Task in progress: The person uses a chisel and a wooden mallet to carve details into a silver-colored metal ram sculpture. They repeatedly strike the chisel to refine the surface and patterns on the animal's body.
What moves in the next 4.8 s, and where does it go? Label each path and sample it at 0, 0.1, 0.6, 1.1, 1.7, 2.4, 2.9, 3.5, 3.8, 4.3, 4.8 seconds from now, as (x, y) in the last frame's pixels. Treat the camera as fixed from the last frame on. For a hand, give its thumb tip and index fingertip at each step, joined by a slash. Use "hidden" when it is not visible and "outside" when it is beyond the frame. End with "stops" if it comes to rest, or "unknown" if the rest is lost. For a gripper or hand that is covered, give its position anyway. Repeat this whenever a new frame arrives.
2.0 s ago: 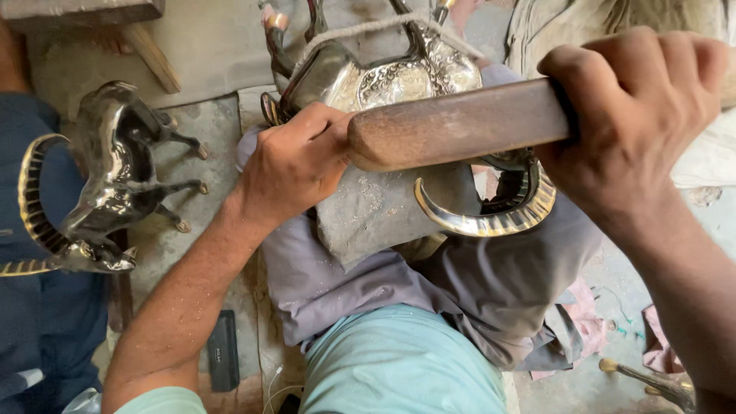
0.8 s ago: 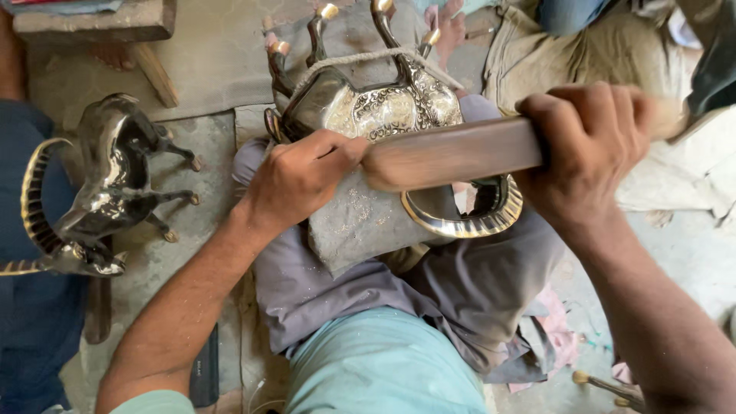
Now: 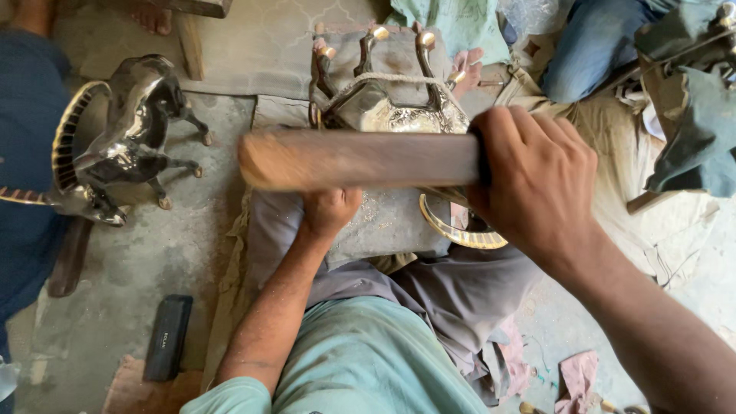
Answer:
wooden mallet bar: (420, 160) (419, 153) (402, 172) (396, 186) (411, 171) (450, 160) (474, 129) (461, 119) (491, 127) (494, 131) (491, 137)
small metal chisel: hidden hidden hidden (348, 160) hidden hidden (316, 129) hidden hidden hidden hidden
left hand: (359, 165)/(352, 160) (355, 166)/(349, 159) (358, 169)/(352, 157) (369, 178)/(356, 160) (366, 170)/(351, 140) (367, 174)/(356, 155) (346, 138)/(335, 126) (357, 143)/(349, 132) (349, 148)/(347, 137) (349, 145)/(351, 130) (357, 146)/(354, 124)
right hand: (456, 166)/(489, 135) (454, 154)/(468, 116) (457, 149)/(461, 140) (458, 175)/(459, 147) (469, 146)/(472, 123) (473, 152)/(476, 141) (526, 159)/(517, 135) (518, 142)/(524, 106) (524, 143)/(520, 105) (530, 144)/(532, 108) (531, 146)/(537, 113)

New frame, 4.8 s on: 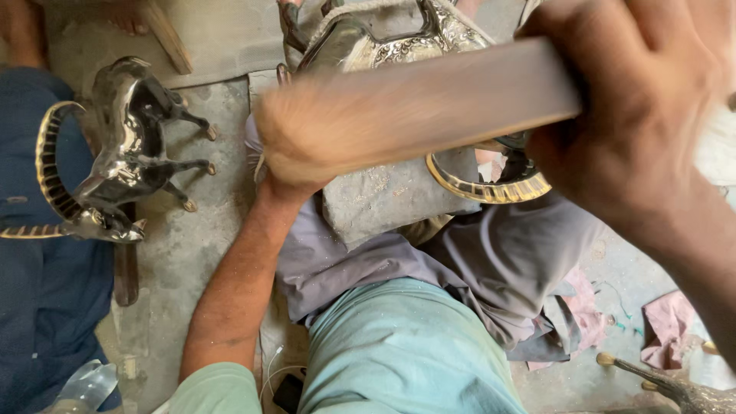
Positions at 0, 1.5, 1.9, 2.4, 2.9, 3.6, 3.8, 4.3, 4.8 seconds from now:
wooden mallet bar: (517, 86) (536, 101) (543, 91) (483, 79) (464, 90) (430, 104) (440, 90) (474, 89) (485, 80)
left hand: (355, 128)/(343, 105) (349, 116)/(351, 99) (348, 116)/(343, 111) (350, 114)/(348, 122) (360, 123)/(360, 121) (368, 126)/(361, 119) (362, 122)/(360, 117) (363, 127)/(357, 122) (362, 122)/(353, 131)
right hand: (580, 87)/(581, 39) (589, 94)/(594, 57) (598, 95)/(597, 56) (552, 89)/(524, 61) (536, 82)/(502, 59) (535, 80)/(502, 61) (542, 76)/(507, 58) (529, 74)/(491, 57) (554, 67)/(519, 51)

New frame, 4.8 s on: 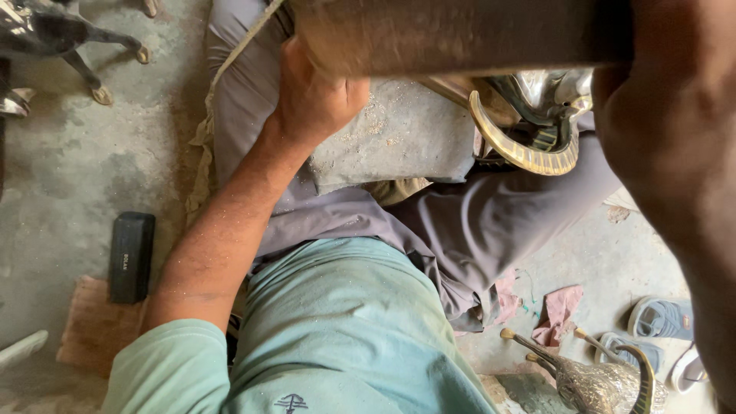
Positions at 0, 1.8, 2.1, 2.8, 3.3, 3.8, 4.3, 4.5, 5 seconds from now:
wooden mallet bar: (552, 32) (597, 11) (637, 2) outside outside outside outside outside outside
small metal chisel: hidden hidden (366, 1) (337, 11) hidden hidden hidden hidden outside
left hand: (369, 46)/(355, 54) (376, 1)/outside (368, 0)/outside (369, 24)/(354, 5) (351, 29)/(349, 17) (347, 29)/(348, 16) (356, 31)/(349, 12) (363, 21)/outside outside
right hand: (638, 40)/(616, 3) (605, 51)/(607, 19) (592, 39)/(591, 8) (595, 0)/outside (559, 9)/outside outside outside (637, 14)/outside outside

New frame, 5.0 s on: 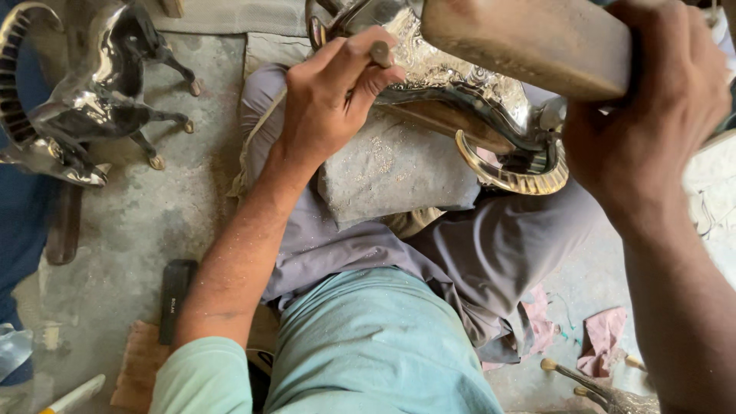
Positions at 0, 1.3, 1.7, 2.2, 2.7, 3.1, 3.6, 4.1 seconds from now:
wooden mallet bar: (587, 52) (571, 86) (571, 91) (592, 125) (604, 146) (548, 147) (551, 99) (542, 107)
small metal chisel: (383, 56) hidden hidden (438, 66) (412, 71) (392, 74) (368, 78) hidden
left hand: (402, 72)/(390, 36) (408, 87)/(412, 54) (403, 87)/(407, 54) (422, 82)/(436, 55) (395, 50)/(377, 46) (369, 97)/(366, 72) (368, 83)/(365, 63) (365, 82)/(367, 64)
right hand: (612, 82)/(611, 35) (595, 92)/(597, 60) (610, 100)/(608, 69) (585, 171)/(599, 148) (576, 187)/(638, 133) (594, 165)/(614, 103) (585, 135)/(577, 62) (591, 150)/(593, 84)

